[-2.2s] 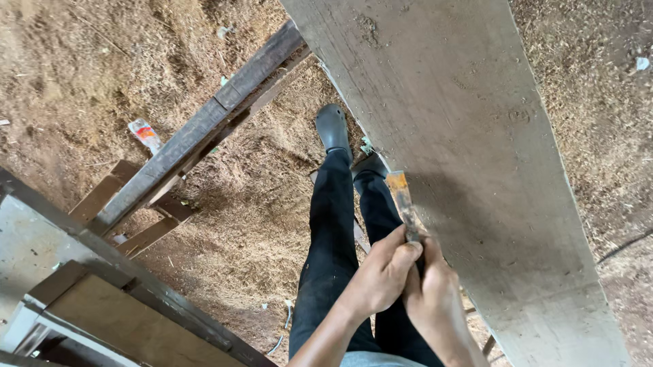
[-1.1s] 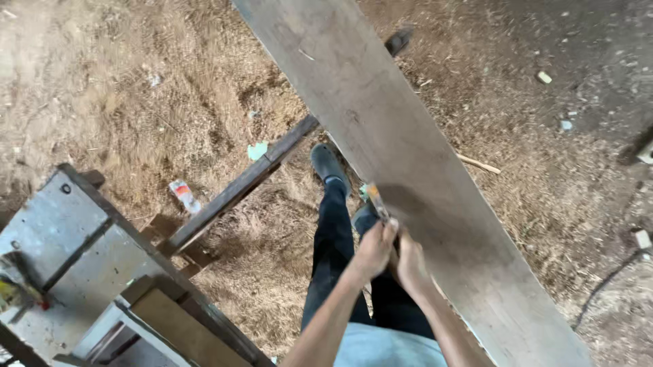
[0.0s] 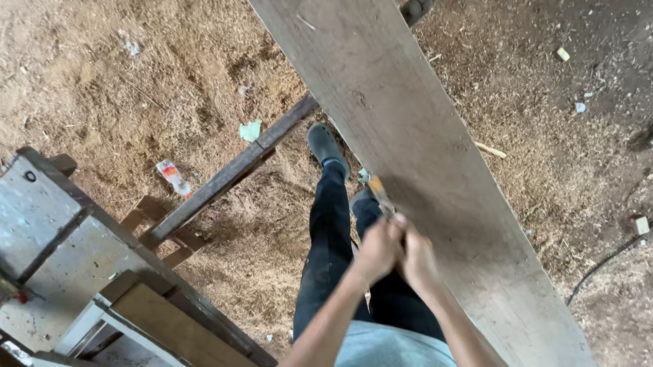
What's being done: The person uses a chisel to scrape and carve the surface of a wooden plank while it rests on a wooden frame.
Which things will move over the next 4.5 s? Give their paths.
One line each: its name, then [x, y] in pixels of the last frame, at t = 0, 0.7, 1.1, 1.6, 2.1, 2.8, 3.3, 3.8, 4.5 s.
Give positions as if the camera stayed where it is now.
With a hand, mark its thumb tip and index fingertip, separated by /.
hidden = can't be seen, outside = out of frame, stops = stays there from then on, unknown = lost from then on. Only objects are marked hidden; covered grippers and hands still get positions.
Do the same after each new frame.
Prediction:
rusty chisel with black handle: [391, 214] [395, 231] [398, 230] [377, 212] [390, 216] [399, 229] [385, 217] [401, 234] [397, 231]
left hand: [397, 213]/[397, 223] [403, 231]/[405, 240] [409, 231]/[407, 242] [390, 215]/[391, 230] [400, 220]/[400, 233] [404, 224]/[409, 232] [398, 226]/[404, 240] [406, 231]/[401, 244] [404, 225]/[405, 237]
right hand: [392, 232]/[391, 230] [391, 248]/[393, 232] [398, 250]/[401, 239] [385, 242]/[386, 230] [392, 243]/[396, 227] [397, 244]/[398, 224] [392, 247]/[396, 238] stops

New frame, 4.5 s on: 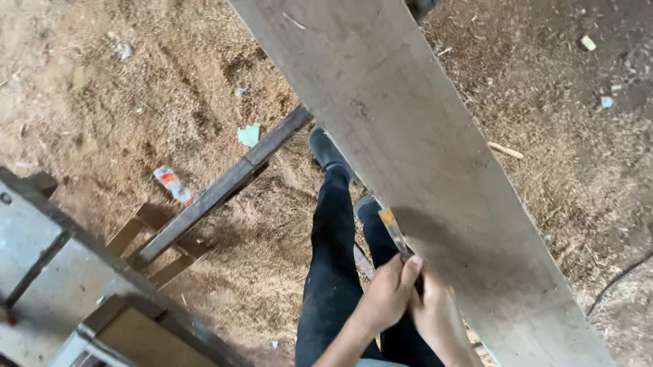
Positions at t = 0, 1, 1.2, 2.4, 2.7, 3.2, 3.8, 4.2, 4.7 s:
rusty chisel with black handle: [405, 253] [390, 234] [390, 236] [388, 228] [383, 226] [377, 213] [394, 230] [395, 235] [399, 241]
left hand: [413, 249]/[414, 261] [399, 240]/[402, 253] [396, 234]/[403, 248] [390, 222]/[396, 229] [387, 222]/[393, 232] [387, 221]/[386, 238] [402, 229]/[405, 239] [404, 234]/[408, 246] [407, 240]/[408, 252]
right hand: [403, 271]/[406, 254] [395, 264]/[401, 249] [394, 261]/[400, 246] [389, 254]/[393, 232] [387, 251]/[390, 233] [381, 250]/[385, 234] [390, 256]/[393, 236] [398, 262]/[402, 243] [397, 265]/[400, 247]

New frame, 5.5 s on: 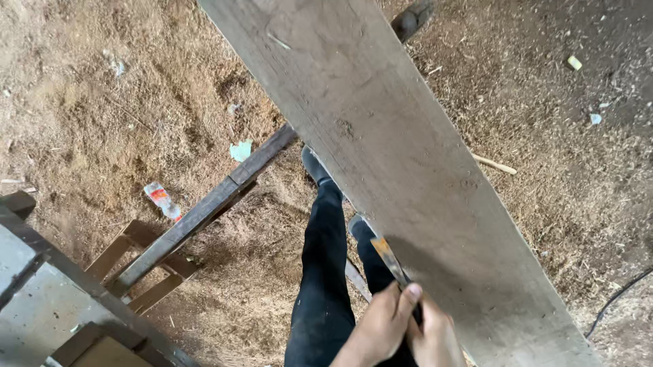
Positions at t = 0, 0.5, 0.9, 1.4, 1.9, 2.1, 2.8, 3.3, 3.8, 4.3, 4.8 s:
rusty chisel with black handle: [403, 280] [406, 282] [420, 294] [426, 296] [423, 294] [414, 295] [410, 297] [411, 288] [388, 263] [384, 256] [394, 273]
left hand: [415, 288]/[418, 297] [416, 284]/[416, 297] [435, 301]/[431, 311] [443, 304]/[441, 310] [441, 304]/[438, 311] [435, 306]/[436, 313] [429, 307]/[443, 310] [426, 301]/[446, 300] [400, 272]/[405, 283] [396, 272]/[396, 286] [399, 267]/[402, 279]
right hand: [403, 308]/[411, 291] [407, 307]/[410, 290] [425, 321]/[431, 303] [434, 325]/[435, 303] [428, 323]/[431, 298] [423, 333]/[424, 312] [416, 329]/[420, 300] [426, 323]/[431, 298] [391, 295]/[392, 277] [390, 293]/[397, 281] [395, 293]/[397, 271]

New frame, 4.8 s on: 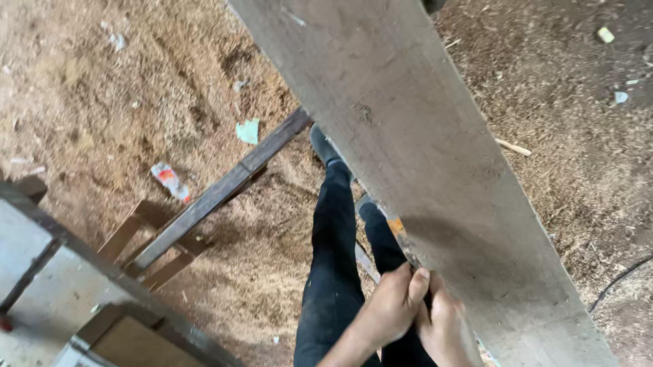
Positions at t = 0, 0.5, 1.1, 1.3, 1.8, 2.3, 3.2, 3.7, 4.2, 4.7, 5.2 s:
rusty chisel with black handle: [414, 265] [440, 265] [432, 245] [400, 223] [394, 231] [384, 206] [397, 203] [342, 132] [301, 98] [296, 134] [295, 133]
left hand: [423, 262]/[423, 273] [381, 217]/[373, 206] [378, 213]/[376, 216] [372, 229]/[383, 227] [403, 247]/[402, 256] [385, 216]/[388, 228] [397, 213]/[401, 223] [345, 151]/[326, 128] [310, 107]/[304, 97] [304, 134]/[306, 127] [302, 104]/[270, 85]
right hand: [412, 284]/[416, 262] [434, 290]/[444, 295] [427, 266]/[440, 277] [403, 251]/[415, 254] [394, 251]/[404, 231] [391, 233]/[397, 230] [408, 230]/[421, 206] [349, 126]/[373, 112] [255, 73]/[271, 78] [264, 104]/[276, 104] [259, 108]/[283, 116]

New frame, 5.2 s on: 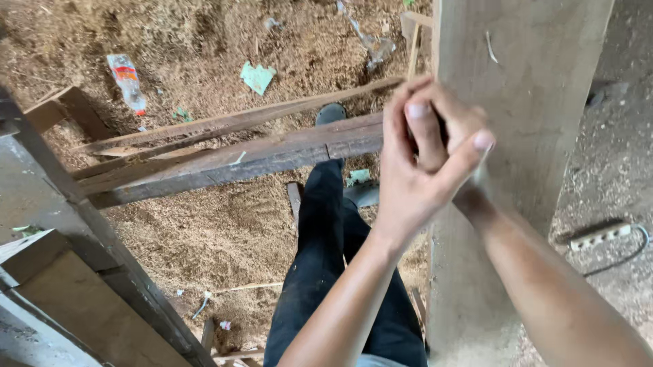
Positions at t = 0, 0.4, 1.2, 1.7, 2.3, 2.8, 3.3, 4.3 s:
rusty chisel with black handle: [434, 153] [448, 133] [437, 164] [439, 149] [430, 158] [400, 143] [481, 261] [408, 267]
left hand: [486, 138]/[420, 82] [490, 127]/[424, 71] [476, 144]/[421, 86] [470, 148]/[413, 97] [451, 121]/[396, 83] [430, 122]/[387, 79] [405, 234]/[435, 261] [413, 273]/[425, 273]
right hand: [413, 108]/[409, 120] [411, 94]/[402, 97] [409, 102]/[403, 102] [409, 108]/[399, 106] [387, 92]/[385, 95] [376, 108]/[379, 105] [514, 322]/[465, 301] [399, 294]/[415, 268]

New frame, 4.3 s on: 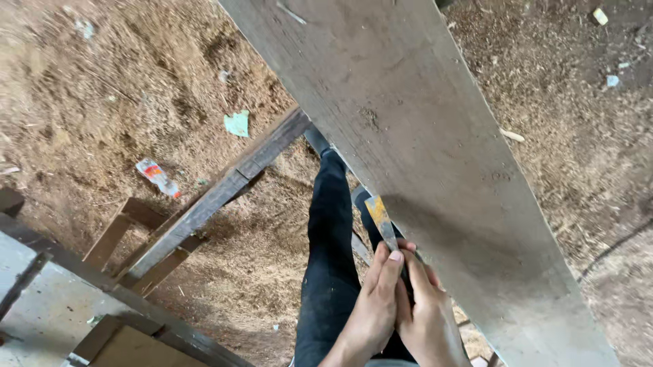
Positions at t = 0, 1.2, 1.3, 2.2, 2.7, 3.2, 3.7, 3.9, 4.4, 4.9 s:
rusty chisel with black handle: [394, 246] [398, 243] [398, 243] [414, 257] [424, 275] [432, 281] [438, 276] [436, 277] [450, 279] [440, 270]
left hand: [395, 250]/[411, 246] [401, 242]/[415, 241] [396, 244]/[410, 236] [421, 266]/[433, 264] [430, 277]/[441, 276] [443, 289]/[450, 290] [447, 279]/[460, 270] [447, 284]/[468, 277] [455, 293]/[475, 300] [448, 283]/[458, 301]
right hand: [399, 275]/[406, 243] [400, 268]/[403, 237] [400, 267]/[406, 239] [415, 287]/[422, 262] [425, 301]/[429, 272] [440, 308]/[446, 285] [445, 298]/[450, 275] [452, 302]/[451, 274] [472, 306]/[466, 285] [453, 297]/[451, 280]

